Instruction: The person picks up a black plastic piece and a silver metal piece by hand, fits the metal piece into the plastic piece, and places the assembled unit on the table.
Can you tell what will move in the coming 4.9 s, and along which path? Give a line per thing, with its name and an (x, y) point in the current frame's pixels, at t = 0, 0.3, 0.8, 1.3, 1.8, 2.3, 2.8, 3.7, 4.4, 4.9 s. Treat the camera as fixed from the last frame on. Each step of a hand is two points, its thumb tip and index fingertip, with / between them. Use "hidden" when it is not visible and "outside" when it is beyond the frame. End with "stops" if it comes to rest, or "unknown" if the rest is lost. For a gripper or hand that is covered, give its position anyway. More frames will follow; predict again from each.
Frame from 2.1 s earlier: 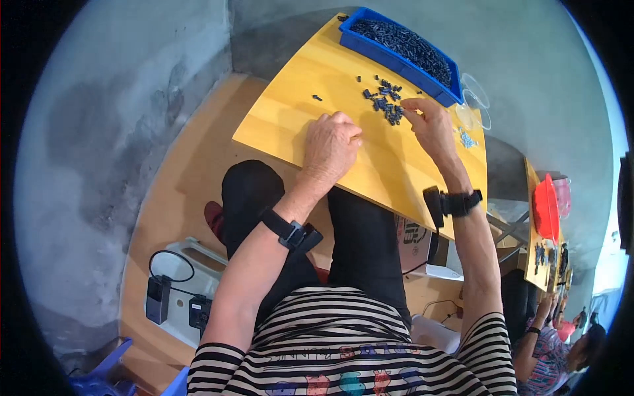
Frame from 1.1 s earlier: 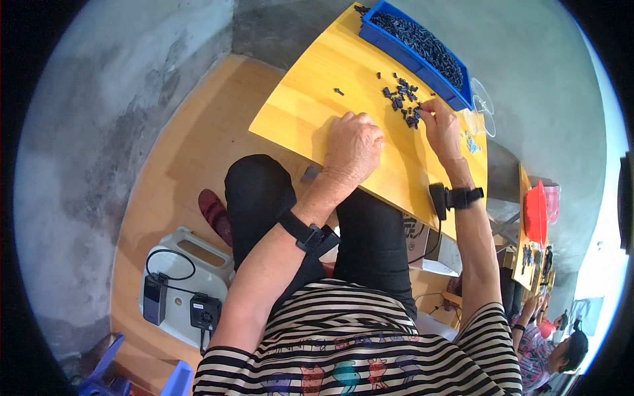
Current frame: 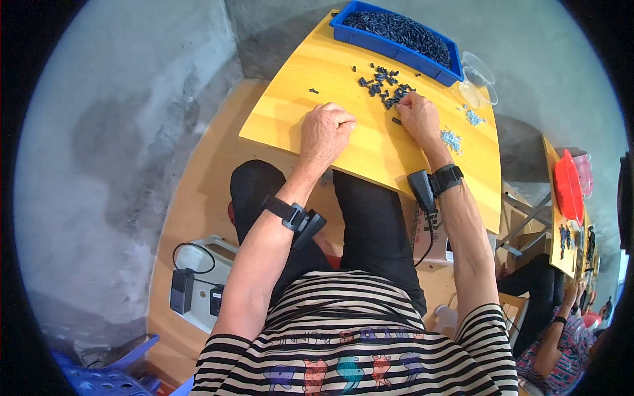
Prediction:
black plastic sleeve piece: (396, 121) (396, 121) (396, 121) (402, 122) (402, 129) (399, 132) stops
left hand: (352, 124)/(351, 122) (350, 124)/(350, 123) (380, 125)/(383, 112) (394, 125)/(393, 116) (395, 127)/(394, 122) (390, 133)/(392, 127) (389, 137)/(391, 130) (388, 133)/(390, 129) (391, 137)/(392, 131) (391, 139)/(394, 133)
right hand: (399, 107)/(404, 106) (409, 121)/(412, 121) (413, 141)/(416, 134) (407, 140)/(412, 135) (406, 137)/(410, 136) (407, 133)/(410, 133) (409, 134)/(411, 132) (449, 140)/(450, 135) (433, 130)/(436, 129) (439, 126)/(439, 126)

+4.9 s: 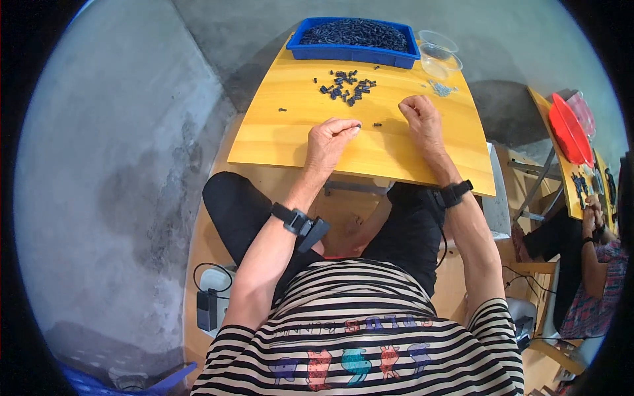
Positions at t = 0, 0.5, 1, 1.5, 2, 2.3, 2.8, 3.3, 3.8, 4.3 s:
black plastic sleeve piece: (360, 126) (369, 136) (369, 146) (370, 148) (370, 151) (368, 152) (372, 153) (374, 158) (367, 153) (359, 153)
small silver metal piece: hidden (383, 135) (380, 145) (386, 147) (385, 150) (382, 152) (379, 151) (383, 151) (386, 151) (380, 159)
left hand: (358, 131)/(359, 124) (366, 144)/(366, 132) (364, 153)/(365, 141) (365, 156)/(365, 144) (362, 156)/(363, 147) (363, 159)/(364, 147) (367, 161)/(366, 149) (370, 164)/(370, 151) (364, 158)/(366, 148) (344, 148)/(353, 141)
right hand: (402, 105)/(403, 106) (393, 124)/(382, 130) (390, 131)/(376, 136) (399, 137)/(381, 142) (397, 140)/(382, 148) (393, 142)/(381, 150) (390, 140)/(380, 145) unknown

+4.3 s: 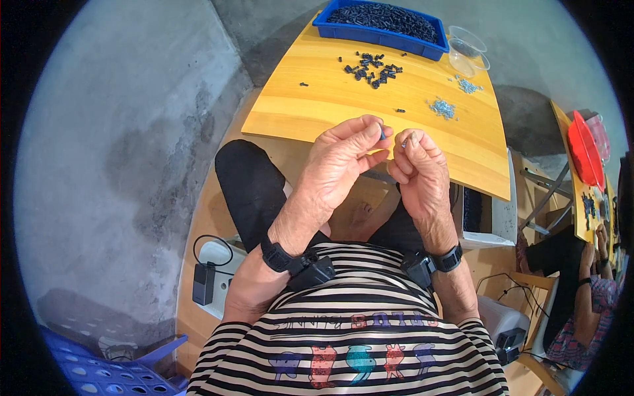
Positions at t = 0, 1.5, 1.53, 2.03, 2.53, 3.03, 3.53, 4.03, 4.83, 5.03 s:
black plastic sleeve piece: (382, 136) (397, 142) (397, 141) (396, 142) (398, 143) (395, 143) (392, 146) (387, 144) stops
left hand: (369, 129)/(377, 122) (391, 145)/(395, 136) (392, 146)/(395, 137) (393, 148)/(395, 142) (396, 149)/(395, 140) (393, 151)/(395, 140) (388, 154)/(388, 143) (385, 152)/(386, 141) (383, 152)/(384, 143) (381, 149)/(382, 139)
right hand: (415, 137)/(405, 141) (408, 132)/(402, 134) (407, 133)/(401, 135) (405, 137)/(400, 136) (408, 135)/(399, 127) (407, 137)/(394, 129) (401, 143)/(391, 133) (394, 143)/(387, 133) stops

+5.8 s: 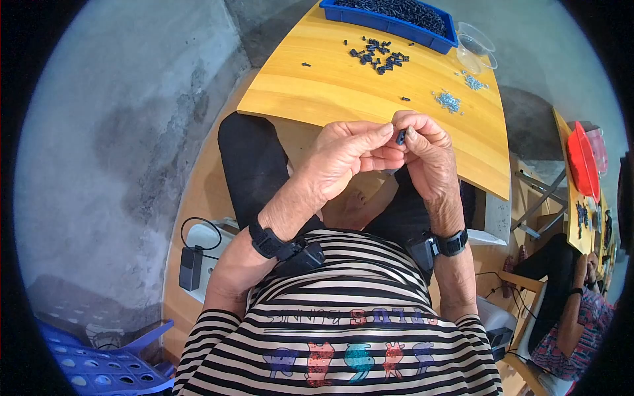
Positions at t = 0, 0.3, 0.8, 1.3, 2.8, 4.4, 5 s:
black plastic sleeve piece: (401, 137) (397, 135) (369, 128) (369, 135) (387, 139) (379, 138) (377, 133)
slim black plastic piece: (405, 99) (405, 99) (405, 99) hidden (391, 128) (380, 130) (378, 126)
small silver metal piece: (401, 141) (389, 135) (371, 128) (371, 135) hidden hidden hidden
left hand: (383, 128)/(397, 134) (388, 135)/(395, 137) (362, 129)/(367, 128) (363, 137)/(367, 134) (381, 148)/(382, 133) (372, 143)/(376, 137) (369, 139)/(374, 133)
right hand: (410, 130)/(402, 125) (404, 132)/(396, 127) (448, 107)/(443, 104) (406, 101)/(407, 95) (405, 125)/(390, 116) (384, 129)/(379, 123) (379, 125)/(375, 124)

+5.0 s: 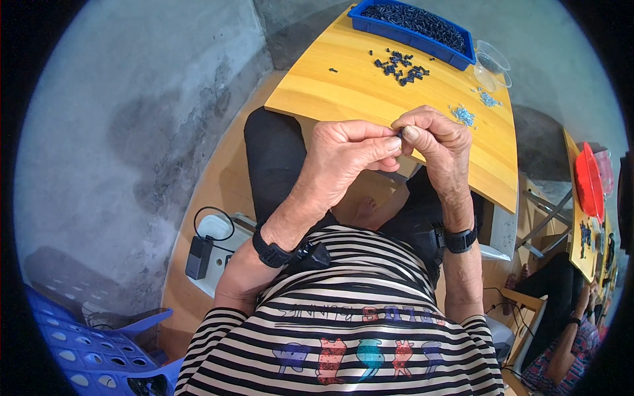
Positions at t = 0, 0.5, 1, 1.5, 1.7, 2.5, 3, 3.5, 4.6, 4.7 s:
black plastic sleeve piece: (399, 137) (397, 142) (392, 141) (391, 149) (392, 152) (400, 151) (405, 156) (404, 150) (411, 154) (411, 154)
slim black plastic piece: (400, 132) (401, 133) (395, 132) (392, 136) (394, 138) (396, 144) (406, 145) (401, 145) (409, 149) (409, 148)
left hand: (392, 141)/(396, 137) (387, 142)/(394, 139) (382, 145)/(389, 139) (380, 148)/(388, 140) (379, 147)/(390, 140) (394, 156)/(399, 154) (396, 154)/(406, 153) (395, 157)/(402, 153) (400, 163)/(404, 162) (400, 162)/(404, 163)
right hand: (402, 129)/(398, 128) (406, 129)/(394, 125) (384, 160)/(388, 126) (376, 165)/(387, 126) (377, 164)/(389, 127) (381, 166)/(393, 134) (386, 168)/(400, 133) (383, 163)/(398, 133) (385, 171)/(403, 140) (385, 171)/(402, 139)

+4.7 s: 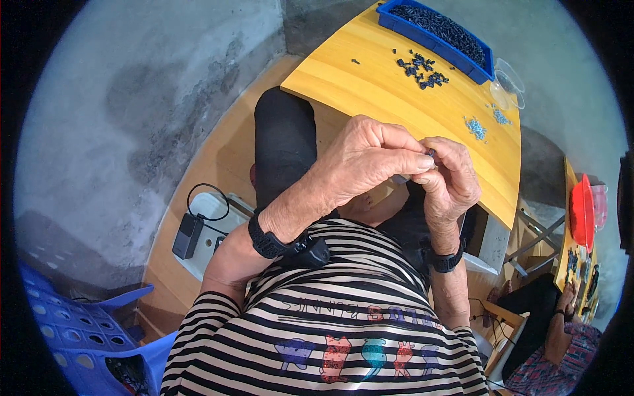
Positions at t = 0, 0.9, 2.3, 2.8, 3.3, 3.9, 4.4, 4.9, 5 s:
black plastic sleeve piece: (433, 158) (425, 146) hidden hidden hidden hidden hidden hidden hidden
slim black plastic piece: (432, 152) (424, 141) hidden hidden hidden hidden hidden hidden hidden
left hand: (422, 164)/(424, 166) (418, 153)/(421, 155) (392, 152)/(390, 153) (400, 119)/(394, 120) (404, 115)/(401, 114) (402, 112)/(402, 112) (421, 126)/(424, 123) (398, 100)/(396, 97) (396, 99)/(395, 96)
right hand: (405, 171)/(427, 142) (399, 169)/(424, 132) (401, 163)/(411, 161) (405, 126)/(418, 126) (398, 123)/(415, 126) (397, 121)/(412, 127) (421, 128)/(429, 122) (527, 207)/(528, 202) (517, 211)/(521, 206)

